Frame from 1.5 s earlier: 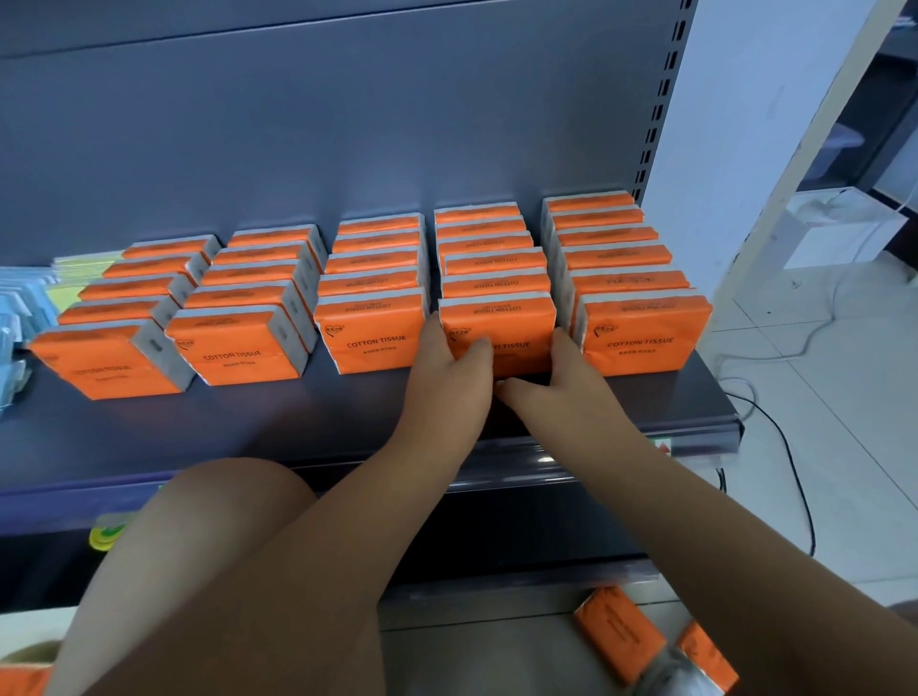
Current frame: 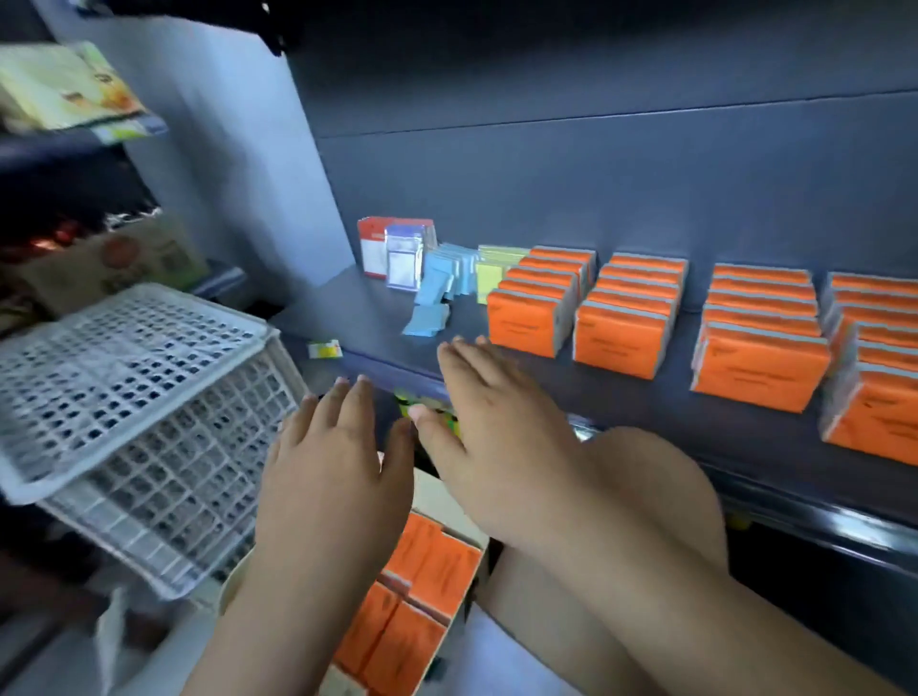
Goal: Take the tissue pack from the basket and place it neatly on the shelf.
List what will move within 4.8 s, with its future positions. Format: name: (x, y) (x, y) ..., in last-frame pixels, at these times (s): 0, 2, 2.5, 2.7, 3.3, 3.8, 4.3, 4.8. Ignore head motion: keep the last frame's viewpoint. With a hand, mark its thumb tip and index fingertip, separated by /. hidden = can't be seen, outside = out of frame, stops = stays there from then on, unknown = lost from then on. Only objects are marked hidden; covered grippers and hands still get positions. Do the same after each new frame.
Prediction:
orange tissue pack: hidden (363, 500) (346, 406) (410, 339) (713, 294) (738, 383) (723, 395) (761, 396)
orange tissue pack: hidden (315, 594) (305, 481) (335, 401) (568, 273) (586, 308) (591, 322) (608, 337)
left hand: (402, 425)/(363, 393) (297, 567)/(280, 578) (295, 497)/(286, 488) (307, 415)/(311, 406) (585, 273)/(581, 275) (625, 308)/(619, 303) (624, 330)/(616, 315) (627, 344)/(613, 320)
right hand: (419, 399)/(445, 345) (362, 477)/(373, 478) (347, 395)/(348, 398) (418, 331)/(408, 325) (787, 283)/(773, 267) (800, 371)/(790, 333) (781, 382)/(789, 364) (754, 358)/(758, 316)

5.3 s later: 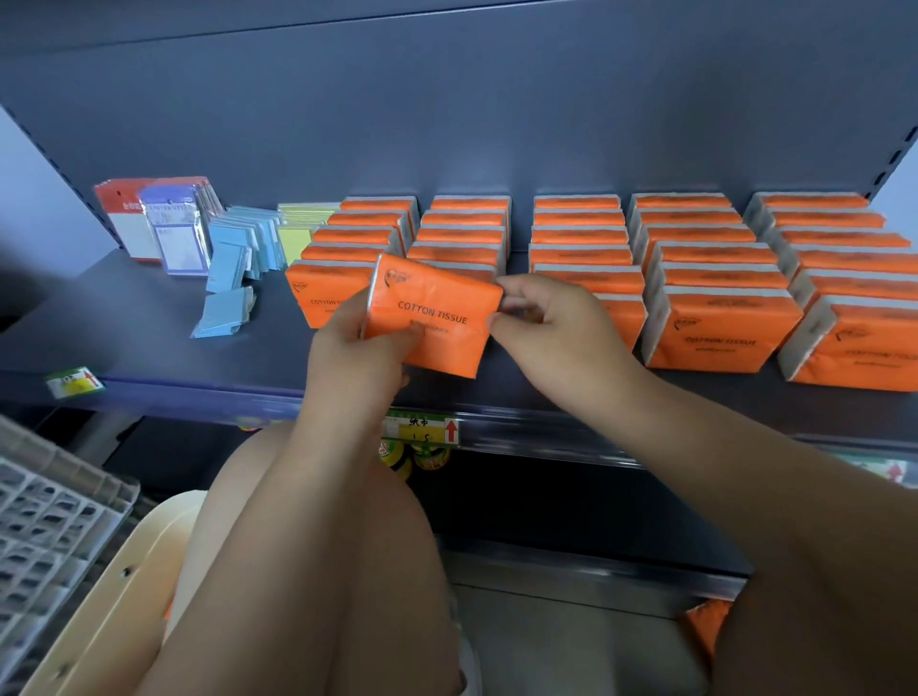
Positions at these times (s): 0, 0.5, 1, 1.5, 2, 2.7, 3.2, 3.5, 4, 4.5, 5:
orange tissue pack: (433, 316) (431, 313) (441, 322) (445, 320) (486, 306) stops
orange tissue pack: (259, 589) (259, 589) (259, 589) (259, 589) (259, 589) (259, 589) (259, 589) (259, 589) (240, 603) (198, 566) (150, 433)
orange tissue pack: (230, 694) (230, 694) (230, 694) (230, 694) (230, 694) (230, 694) (230, 694) (230, 694) (233, 695) (202, 678) (182, 548)
left hand: (414, 329)/(411, 295) (385, 336)/(383, 287) (407, 311)/(398, 295) (396, 298)/(389, 286) (252, 381)/(200, 330) outside (170, 691)/(154, 686) (240, 670)/(199, 679) (253, 671)/(197, 668) (201, 653)/(176, 639) (155, 565)/(157, 544)
right hand: (495, 314)/(477, 290) (454, 338)/(450, 296) (457, 350)/(460, 323) (470, 352)/(473, 331) (323, 360)/(328, 295) (49, 583)/(72, 525) (269, 599)/(281, 591) (276, 580)/(290, 556) (252, 611)/(274, 556) (205, 557)/(216, 546) (188, 427)/(183, 407)

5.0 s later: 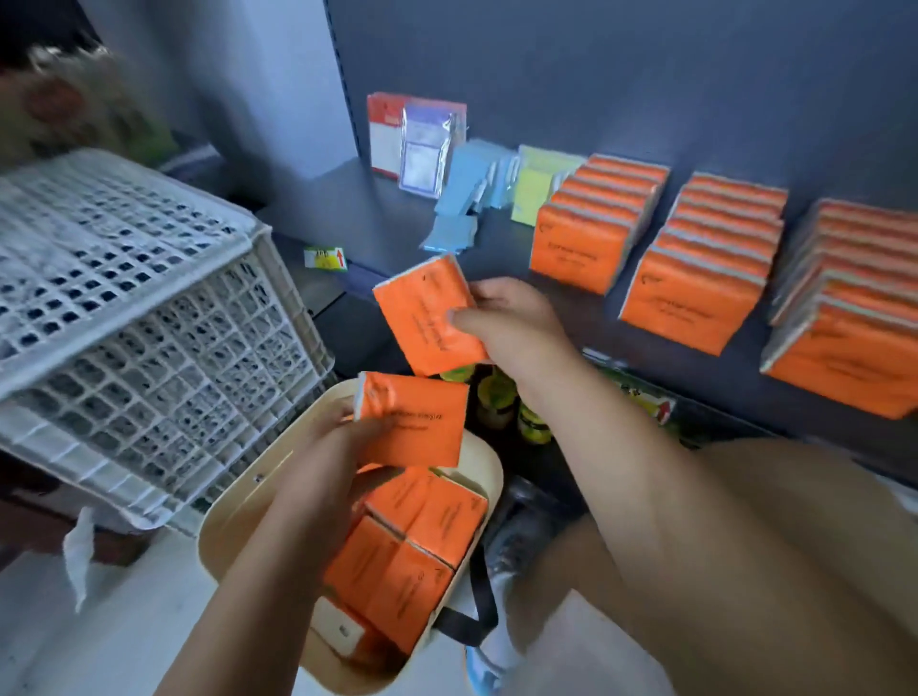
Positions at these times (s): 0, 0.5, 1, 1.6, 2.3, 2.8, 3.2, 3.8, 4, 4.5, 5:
orange tissue pack: (432, 314) (545, 215) (557, 248) (555, 257) (563, 238) stops
orange tissue pack: (412, 419) (447, 350) (495, 352) (496, 344) (516, 306) (553, 274) (548, 281) stops
left hand: (390, 424)/(392, 408) (428, 361)/(419, 337) (471, 366)/(474, 340) (475, 355)/(475, 329) (493, 324)/(480, 289) (541, 270)/(538, 244) (537, 279)/(521, 245) (521, 268)/(486, 233) (463, 305)/(422, 270) (341, 440)/(308, 424) (308, 480)/(317, 487)
right hand: (449, 320)/(451, 302) (564, 216)/(560, 184) (589, 237)/(583, 211) (588, 239)/(592, 218) (602, 240)/(606, 267) (634, 239)/(634, 245) (630, 258)/(618, 259) (617, 211)/(621, 231) (516, 278)/(531, 258) (395, 428)/(418, 424) (376, 468)/(380, 483)

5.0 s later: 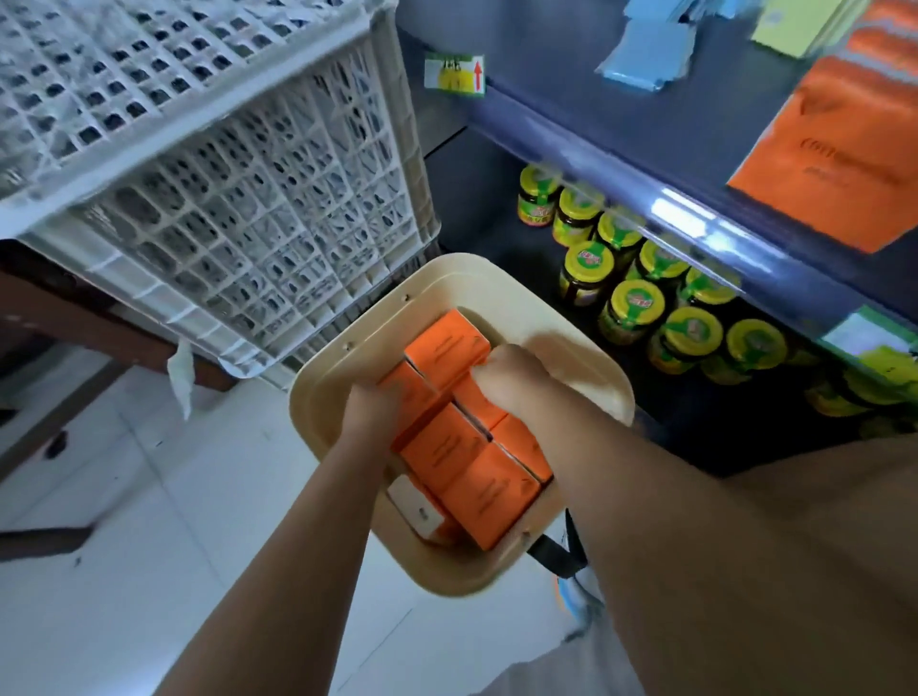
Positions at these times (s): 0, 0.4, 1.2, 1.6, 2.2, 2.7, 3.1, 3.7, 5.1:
orange tissue pack: (406, 393) (402, 404) (407, 397) (463, 361) (735, 241) outside outside outside outside
orange tissue pack: (479, 397) (475, 393) (447, 327) (504, 258) outside outside outside outside outside
left hand: (403, 366)/(411, 374) (382, 382)/(394, 387) (396, 397)/(399, 403) (476, 400)/(475, 391) (802, 302)/(775, 259) outside outside outside outside
right hand: (477, 367)/(479, 383) (444, 359)/(452, 370) (458, 323)/(460, 334) (555, 272)/(538, 270) outside unknown

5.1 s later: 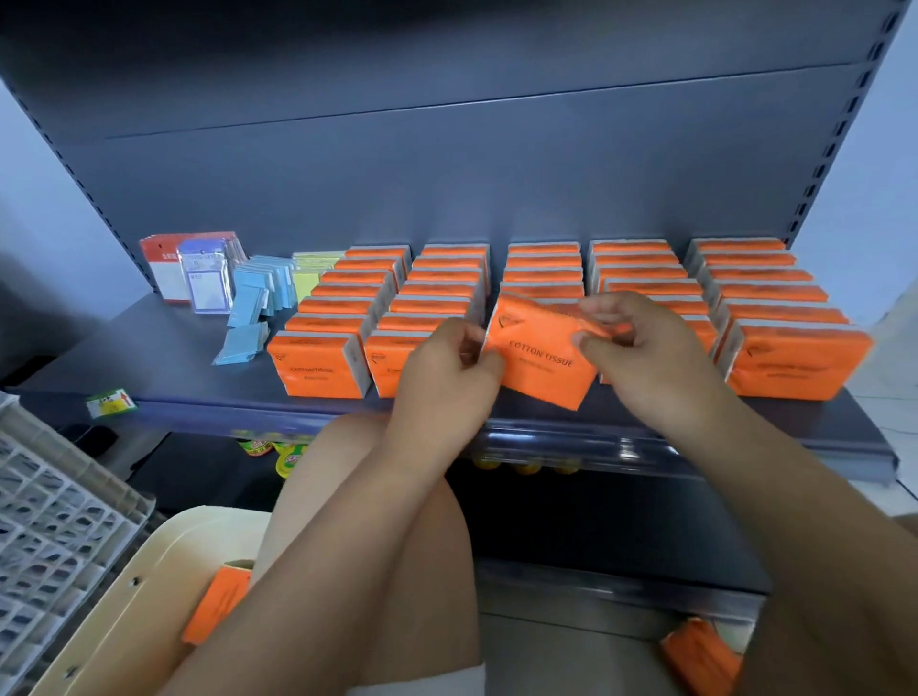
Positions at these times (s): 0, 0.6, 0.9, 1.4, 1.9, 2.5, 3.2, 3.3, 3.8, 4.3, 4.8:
orange tissue pack: (545, 352) (553, 373) (545, 372) (600, 368) stops
orange tissue pack: outside outside outside outside outside outside outside outside outside (222, 595) (263, 406)
orange tissue pack: (294, 620) (294, 620) (294, 620) (294, 620) (294, 620) (294, 620) (294, 620) (278, 634) (223, 611) (110, 513) (260, 339)
left hand: (489, 350)/(493, 348) (527, 371)/(521, 377) (522, 365)/(516, 371) (500, 368)/(474, 348) (161, 471)/(108, 434) outside (247, 679)/(241, 686) (276, 683)/(269, 684) (247, 681)/(240, 671) (191, 618)/(185, 615) (234, 425)/(246, 411)
right hand: (577, 331)/(576, 301) (592, 368)/(591, 330) (587, 365)/(589, 330) (545, 346)/(554, 309) (196, 451)/(223, 407) (104, 688)/(154, 653) (298, 597)/(314, 589) (298, 599)/(309, 602) (240, 625)/(261, 580) (155, 505)/(166, 473) (312, 321)/(309, 297)

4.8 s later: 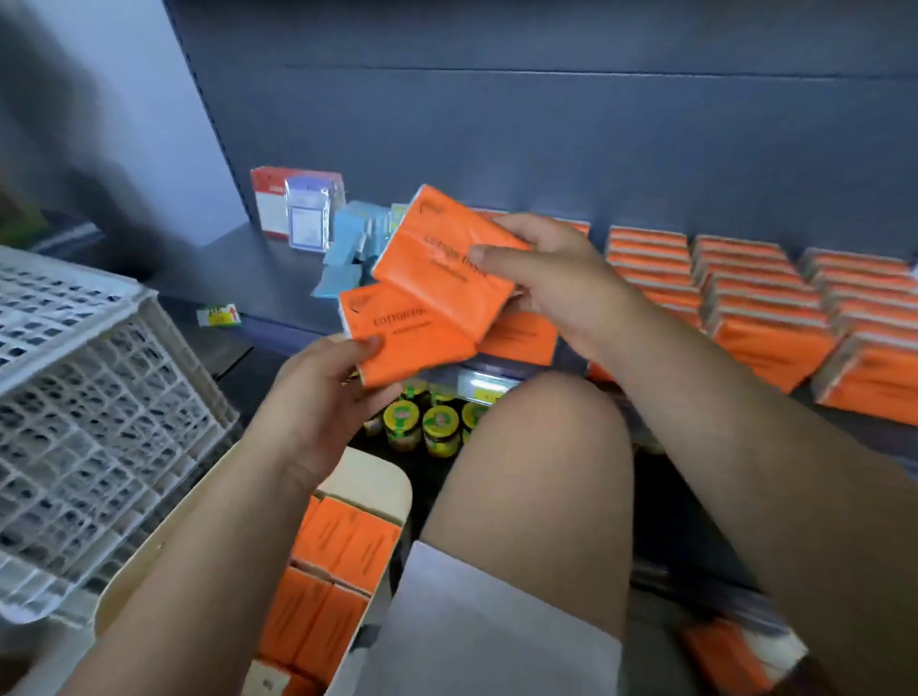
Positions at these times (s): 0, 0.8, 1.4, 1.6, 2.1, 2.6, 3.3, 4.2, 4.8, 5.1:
orange tissue pack: (406, 330) (810, 302) (840, 344) (826, 358) (793, 377) (821, 379) (783, 373) stops
orange tissue pack: (450, 261) outside outside outside outside outside outside outside outside outside
left hand: (374, 343)/(381, 334) (823, 293)/(781, 294) (783, 351)/(827, 325) (775, 358)/(814, 328) (756, 366)/(773, 332) (812, 375)/(822, 337) outside outside (747, 360)/(665, 297) (530, 376)/(459, 324)
right hand: (470, 258)/(468, 236) outside outside outside outside outside outside outside (816, 347)/(818, 307) (590, 353)/(595, 317)

